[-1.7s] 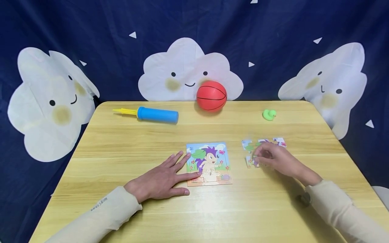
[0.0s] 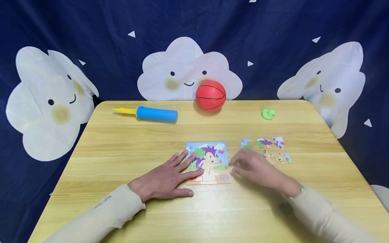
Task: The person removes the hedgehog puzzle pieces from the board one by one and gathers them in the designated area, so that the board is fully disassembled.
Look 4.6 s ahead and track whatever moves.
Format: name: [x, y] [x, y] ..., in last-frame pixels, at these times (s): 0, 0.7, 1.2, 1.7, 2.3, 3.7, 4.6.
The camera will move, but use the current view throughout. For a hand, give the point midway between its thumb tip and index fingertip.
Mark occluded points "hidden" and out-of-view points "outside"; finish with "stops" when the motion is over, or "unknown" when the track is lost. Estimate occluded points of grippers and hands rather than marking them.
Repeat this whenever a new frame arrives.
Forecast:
corner puzzle piece with grass and lilac stone: [222, 174] [222, 175] [222, 173] [258, 168] [295, 175] [293, 177] [292, 178]
right hand: [231, 168] [223, 175] [226, 173] [263, 167] [301, 171] [293, 170] [216, 174]

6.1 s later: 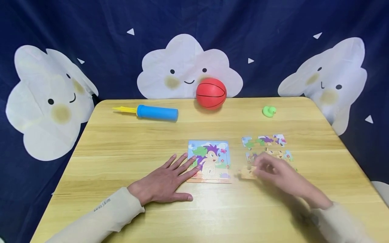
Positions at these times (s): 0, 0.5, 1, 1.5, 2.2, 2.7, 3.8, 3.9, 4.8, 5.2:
beige puzzle piece with hedgehog belly: [247, 173] [276, 175] [275, 175] [276, 175] [276, 175] [277, 176] [277, 176] [277, 176] hidden hidden
corner puzzle piece with pink patch on orange ground: [196, 175] [196, 175] [196, 175] [196, 175] [196, 175] [196, 175] [196, 172] [201, 168] [258, 175] [258, 176]
right hand: [253, 171] [282, 173] [278, 173] [277, 174] [253, 171] [219, 168] [200, 170] [205, 168] [261, 174] [260, 175]

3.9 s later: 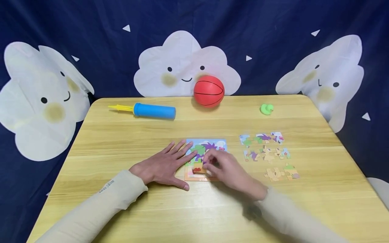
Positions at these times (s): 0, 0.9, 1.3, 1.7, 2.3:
corner puzzle piece with pink patch on orange ground: [199, 167] [256, 173] stops
right hand: [203, 166] [259, 172] stops

